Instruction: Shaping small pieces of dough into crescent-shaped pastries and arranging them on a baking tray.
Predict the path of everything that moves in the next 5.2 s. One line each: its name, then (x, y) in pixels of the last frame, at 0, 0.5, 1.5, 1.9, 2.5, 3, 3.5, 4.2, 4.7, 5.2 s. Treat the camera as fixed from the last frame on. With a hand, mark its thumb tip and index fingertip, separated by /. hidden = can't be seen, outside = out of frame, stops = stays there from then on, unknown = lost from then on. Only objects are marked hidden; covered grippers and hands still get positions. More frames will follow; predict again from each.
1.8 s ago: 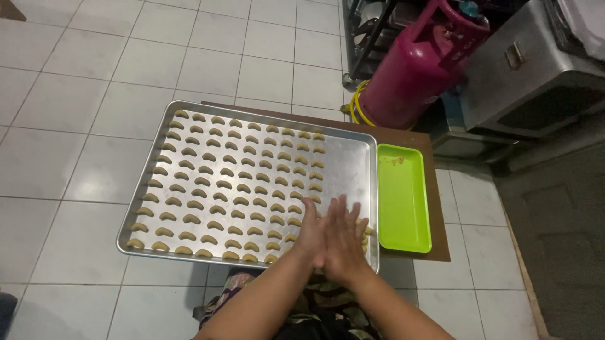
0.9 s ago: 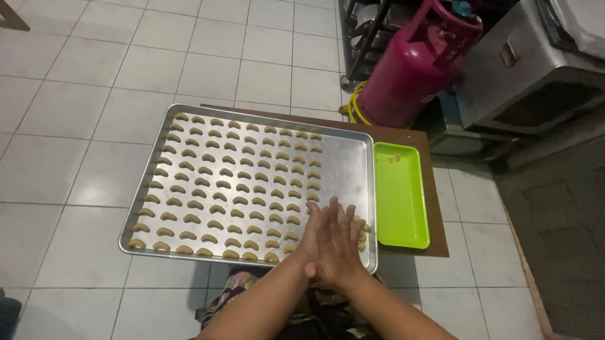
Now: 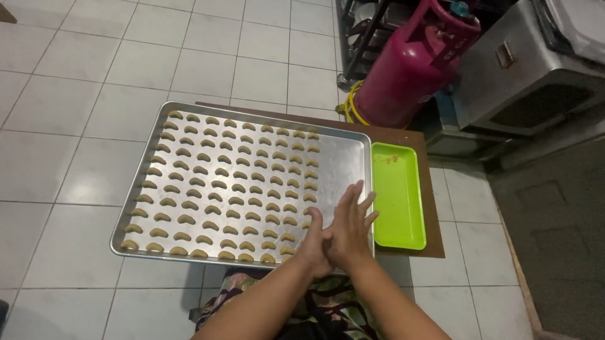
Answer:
small tan dough piece: hidden hidden hidden hidden (330, 201) (326, 178) (329, 143) stops
left hand: (303, 206)/(345, 205) (308, 213)/(341, 193) (306, 190)/(342, 185) (309, 183)/(349, 178) (320, 170)/(326, 168) (321, 167)/(316, 165) (317, 177)/(313, 172) (312, 183)/(309, 177) (306, 196)/(301, 191) (294, 208)/(289, 203)
right hand: (322, 236)/(346, 189) (314, 256)/(333, 199) (325, 228)/(339, 183) (339, 199)/(352, 167) (328, 208)/(327, 200) (326, 182)/(323, 180) (331, 145)/(331, 142) (325, 158)/(332, 149) (303, 278)/(282, 264) (306, 275)/(304, 276)

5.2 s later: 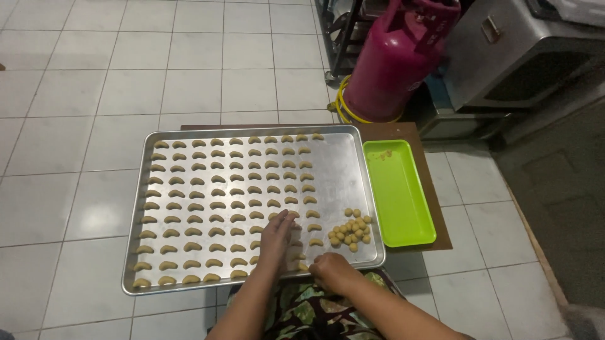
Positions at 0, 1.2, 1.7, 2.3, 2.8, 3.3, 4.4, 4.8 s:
left hand: (293, 215)/(289, 210) (316, 218)/(353, 219) (308, 232)/(350, 225) (308, 280)/(332, 237) (313, 232)/(357, 219) (315, 232)/(345, 219) (301, 228)/(346, 216) (298, 225)/(342, 209)
right hand: (319, 276)/(318, 277) (332, 254)/(325, 211) (327, 290)/(335, 231) (318, 275)/(348, 224) (337, 256)/(359, 206) (307, 294)/(331, 238) (313, 292)/(326, 230) (323, 271)/(337, 212)

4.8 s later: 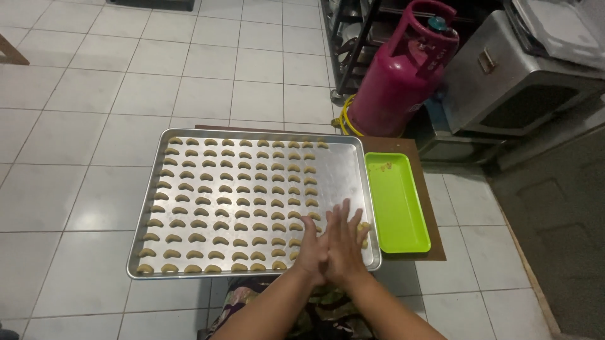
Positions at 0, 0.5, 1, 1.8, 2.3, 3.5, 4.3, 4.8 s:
small tan dough piece: hidden hidden (318, 226) (325, 181) (328, 162) (324, 157) stops
left hand: (300, 218)/(343, 207) (300, 211)/(338, 206) (293, 202)/(327, 202) (322, 194)/(323, 191) (294, 182)/(301, 182) (304, 188)/(308, 188) (308, 200)/(344, 201) (301, 212)/(343, 211)
right hand: (323, 258)/(338, 207) (322, 226)/(345, 190) (327, 233)/(332, 211) (325, 226)/(321, 223) (330, 166)/(331, 163) (347, 213)/(358, 215) (328, 226)/(327, 192) (318, 266)/(328, 213)

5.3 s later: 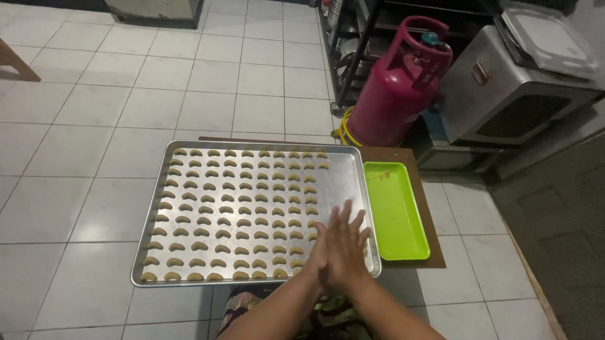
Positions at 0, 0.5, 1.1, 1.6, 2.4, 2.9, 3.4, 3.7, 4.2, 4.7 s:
left hand: (313, 239)/(346, 222) (303, 218)/(341, 215) (314, 227)/(344, 216) (307, 218)/(350, 218) (321, 242)/(355, 233) (303, 231)/(345, 229) (316, 245)/(356, 236) (312, 240)/(365, 236) (314, 238)/(358, 235) (301, 236)/(343, 229)
right hand: (330, 255)/(346, 203) (324, 265)/(336, 215) (323, 259)/(337, 212) (330, 237)/(352, 202) (314, 253)/(336, 210) (317, 263)/(336, 215) (341, 270)/(358, 219) (339, 288)/(349, 232) (330, 281)/(348, 224) (326, 294)/(338, 233)

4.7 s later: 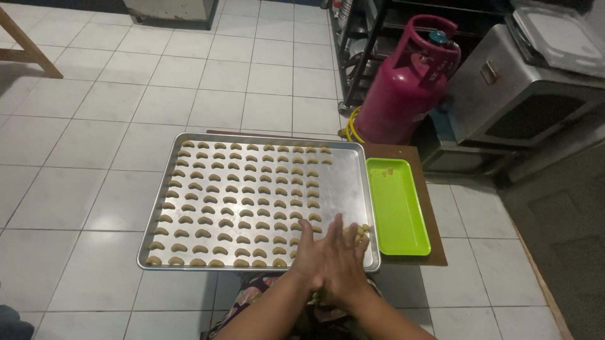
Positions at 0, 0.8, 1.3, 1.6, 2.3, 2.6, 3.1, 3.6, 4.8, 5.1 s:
left hand: (298, 223)/(341, 219) (303, 221)/(355, 220) (311, 221)/(343, 212) (307, 222)/(362, 227) (306, 220)/(345, 217) (299, 219)/(343, 216) (303, 215)/(342, 205) (302, 213)/(344, 208) (328, 194)/(327, 188) (300, 192)/(303, 190)
right hand: (318, 277)/(334, 221) (333, 256)/(353, 210) (320, 272)/(341, 219) (322, 265)/(347, 210) (331, 244)/(352, 208) (331, 246)/(349, 207) (320, 251)/(338, 208) (324, 234)/(339, 199) (329, 220)/(324, 215) (323, 234)/(324, 229)

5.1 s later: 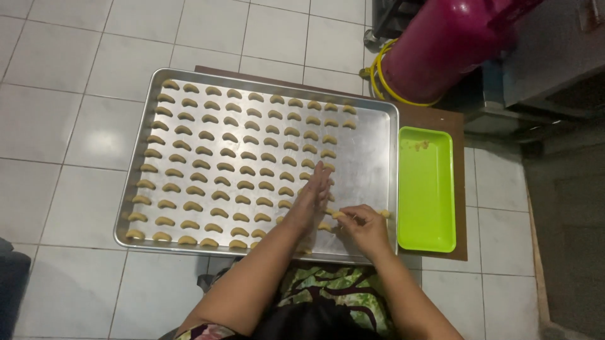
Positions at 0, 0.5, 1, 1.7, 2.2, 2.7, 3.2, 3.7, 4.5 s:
small tan dough piece: (337, 215) (323, 236) (325, 237) hidden hidden hidden hidden hidden hidden
left hand: (319, 174)/(319, 163) (306, 181)/(317, 178) (315, 175)/(326, 173) (343, 181)/(369, 189) (334, 230)/(379, 201) (321, 211)/(354, 190) (328, 207)/(378, 202) (317, 208)/(368, 201) (325, 209)/(370, 201)
right hand: (337, 217)/(339, 211) (322, 238)/(325, 231) (352, 222)/(353, 210) (347, 221)/(345, 211) (367, 249)/(383, 181) (323, 288)/(349, 211) (349, 248)/(381, 190) (329, 274)/(351, 210) (357, 252)/(385, 192)

